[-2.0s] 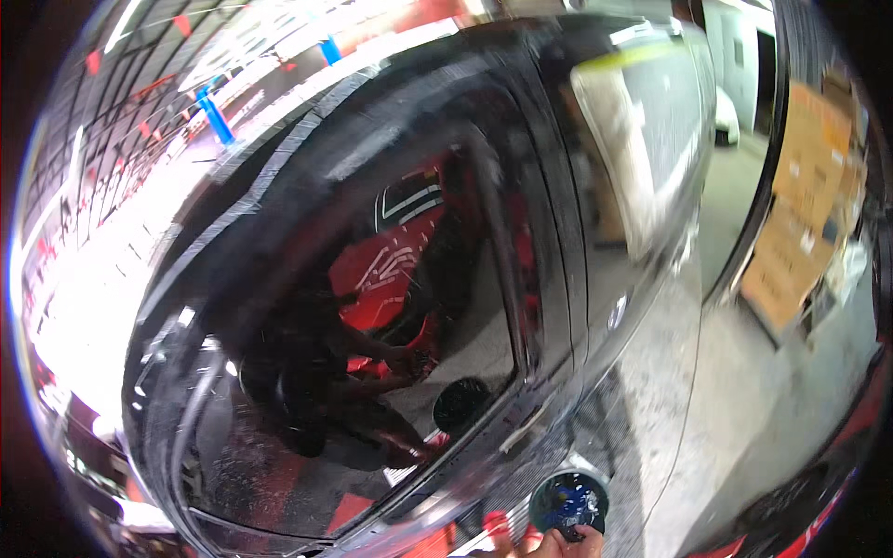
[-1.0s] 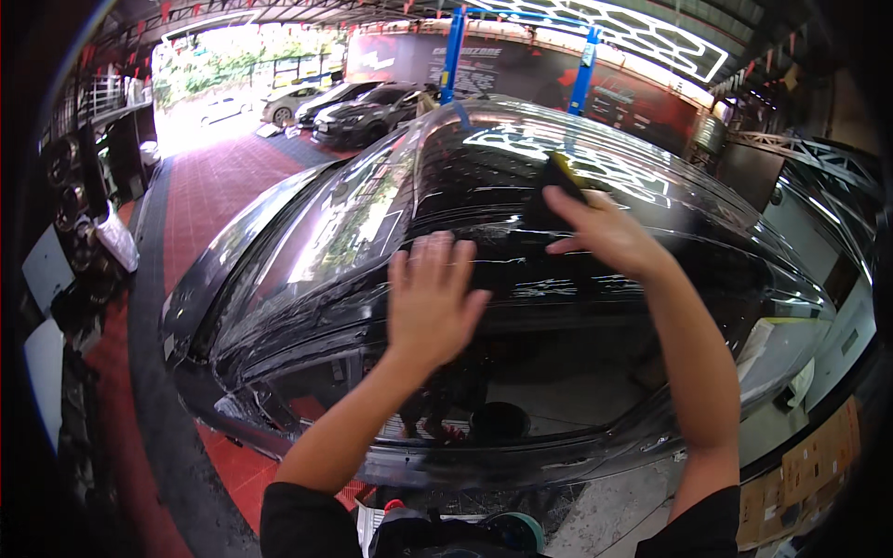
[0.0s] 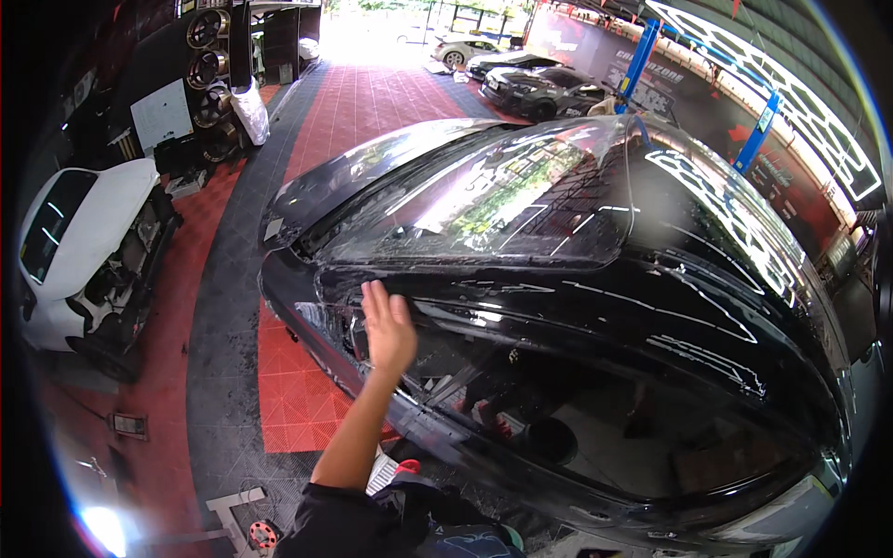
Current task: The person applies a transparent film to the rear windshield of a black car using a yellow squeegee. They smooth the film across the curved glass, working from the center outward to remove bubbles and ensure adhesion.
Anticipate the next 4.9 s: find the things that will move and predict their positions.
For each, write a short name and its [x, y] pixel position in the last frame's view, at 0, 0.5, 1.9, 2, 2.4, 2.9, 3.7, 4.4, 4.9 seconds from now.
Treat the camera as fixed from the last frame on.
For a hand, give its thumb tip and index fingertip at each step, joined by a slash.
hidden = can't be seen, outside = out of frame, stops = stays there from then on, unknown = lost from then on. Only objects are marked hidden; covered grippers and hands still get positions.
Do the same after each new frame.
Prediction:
black squeegee pad with yellow backing: [653, 426] [506, 441] [466, 437] [463, 440] [474, 454] [443, 384] [551, 340] [389, 285] [382, 282]
left hand: [407, 307]/[388, 288] [488, 448]/[499, 440] [458, 441]/[469, 436] [462, 447]/[472, 439] [485, 455]/[489, 453] [457, 377]/[463, 374] [538, 370]/[527, 302] [406, 290]/[383, 276] [395, 289]/[377, 273]
right hand: [595, 532]/[605, 535] [501, 445]/[508, 434] [489, 437]/[485, 436] [488, 439]/[483, 436] [501, 452]/[492, 451] [555, 427]/[560, 410] [740, 345]/[752, 328] [758, 337]/[770, 322] [741, 318]/[760, 311]

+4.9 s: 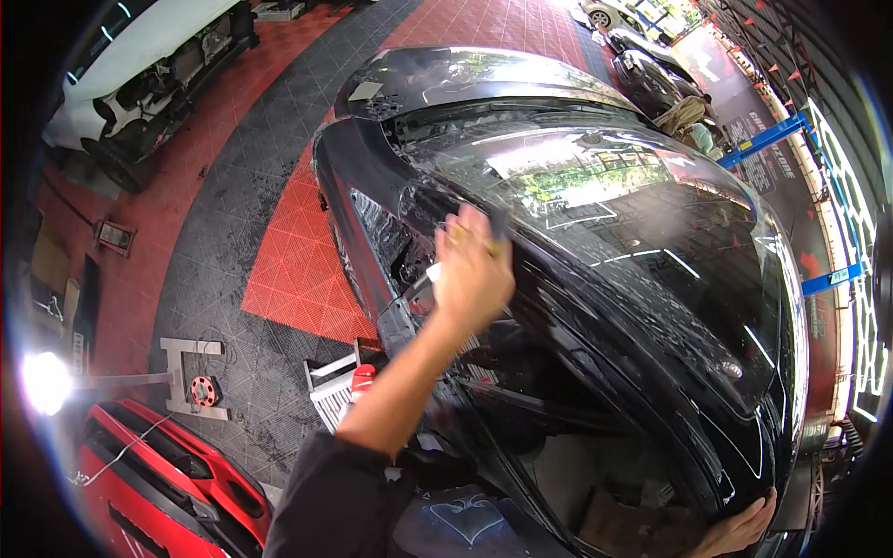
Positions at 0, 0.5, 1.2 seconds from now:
black squeegee pad with yellow backing: [491, 234] [504, 270] [468, 245]
left hand: [503, 251]/[489, 219] [497, 275]/[477, 230] [458, 250]/[450, 208]

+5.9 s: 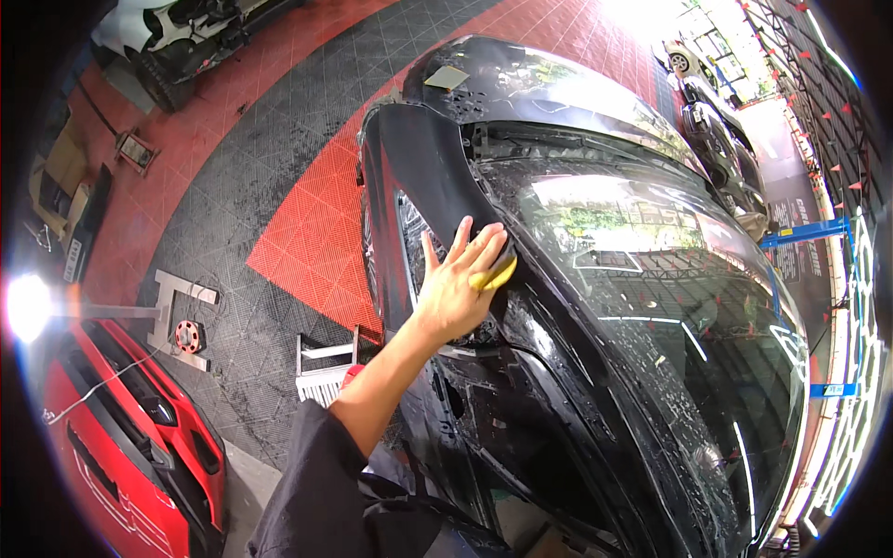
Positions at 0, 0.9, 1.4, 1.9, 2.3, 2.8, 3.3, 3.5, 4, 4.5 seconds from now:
black squeegee pad with yellow backing: [494, 268] [483, 275] [526, 314] [495, 258] [511, 272] [514, 297] [501, 248] [500, 296] [505, 241] [527, 289]
left hand: [483, 284]/[499, 240] [487, 299]/[482, 253] [526, 326]/[495, 288] [512, 283]/[483, 267] [517, 289]/[487, 262] [513, 306]/[492, 264] [509, 276]/[492, 235] [510, 298]/[500, 255] [512, 265]/[508, 233] [536, 309]/[530, 272]

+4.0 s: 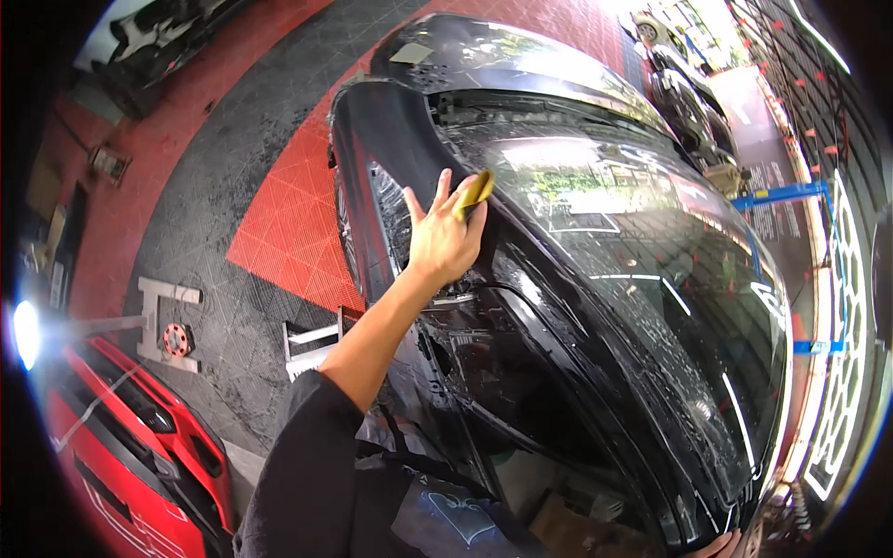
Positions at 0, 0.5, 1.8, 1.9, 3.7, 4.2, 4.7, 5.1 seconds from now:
black squeegee pad with yellow backing: [476, 194] [499, 234] [550, 311] [535, 264] [522, 295] [526, 274] [601, 333] [624, 374]
left hand: [484, 215]/[477, 187] [509, 252]/[501, 219] [555, 314]/[544, 266] [548, 294]/[527, 252] [536, 306]/[530, 271] [552, 308]/[535, 299] [600, 358]/[602, 329] [620, 382]/[629, 355]
right hand: [734, 530]/[740, 531] [722, 541]/[735, 534] [714, 528]/[730, 523] [713, 528]/[730, 523] unknown

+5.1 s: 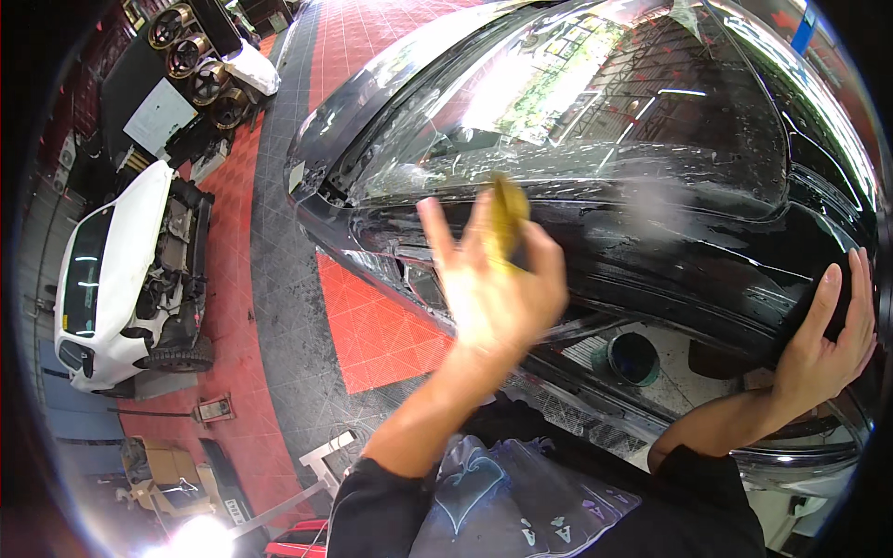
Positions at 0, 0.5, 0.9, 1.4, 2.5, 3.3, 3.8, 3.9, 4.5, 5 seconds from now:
black squeegee pad with yellow backing: [508, 220] [525, 264] [479, 260] [442, 257] [438, 249] [522, 258] [638, 307] [584, 305] [461, 331] [396, 263]
left hand: [510, 230]/[492, 204] [525, 247]/[519, 212] [496, 251]/[482, 215] [493, 257]/[494, 215] [478, 247]/[506, 211] [562, 262]/[601, 220] [630, 289]/[691, 240] [597, 284]/[652, 232] [487, 303]/[483, 233] [424, 265]/[432, 221]
right hand: [837, 273]/[852, 249] [835, 276]/[854, 256] [835, 279]/[853, 254] [836, 281]/[854, 256] [828, 283]/[848, 257] [815, 280]/[840, 256] [813, 279]/[839, 257] [817, 285]/[841, 261] [806, 285]/[835, 261] [819, 285]/[844, 263]

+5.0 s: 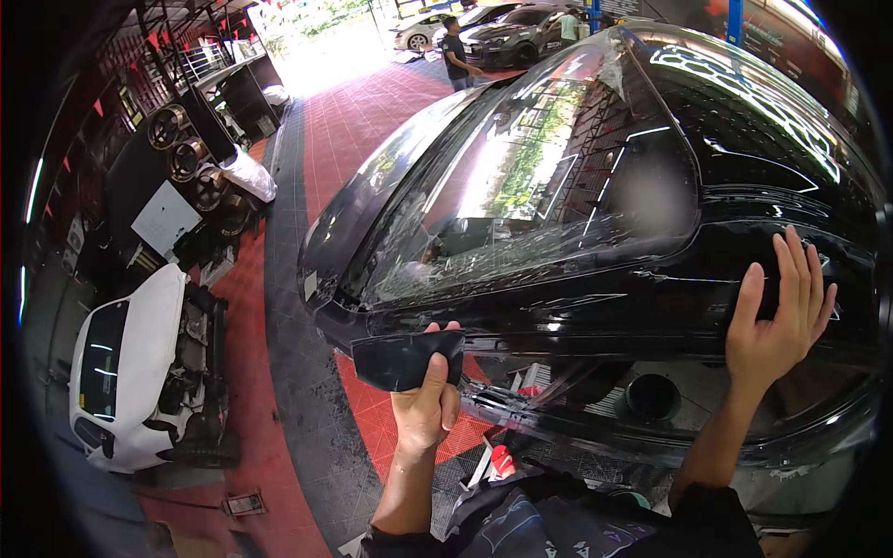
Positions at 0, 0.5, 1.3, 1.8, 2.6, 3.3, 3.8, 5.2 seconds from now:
black squeegee pad with yellow backing: [406, 360] [424, 371] [517, 367] [516, 370] [537, 339] [525, 346] [584, 338] [600, 324]
left hand: [428, 359]/[428, 324] [444, 365]/[440, 337] [528, 354]/[539, 327] [529, 358]/[545, 334] [542, 362]/[563, 297] [514, 340]/[547, 303] [564, 361]/[616, 304] [593, 349]/[639, 287]
right hand: [757, 270]/[776, 238] [725, 271]/[750, 244] [736, 282]/[764, 250] [750, 288]/[772, 249] [746, 276]/[772, 242] [785, 270]/[808, 235] [778, 268]/[803, 237] [763, 266]/[793, 241]

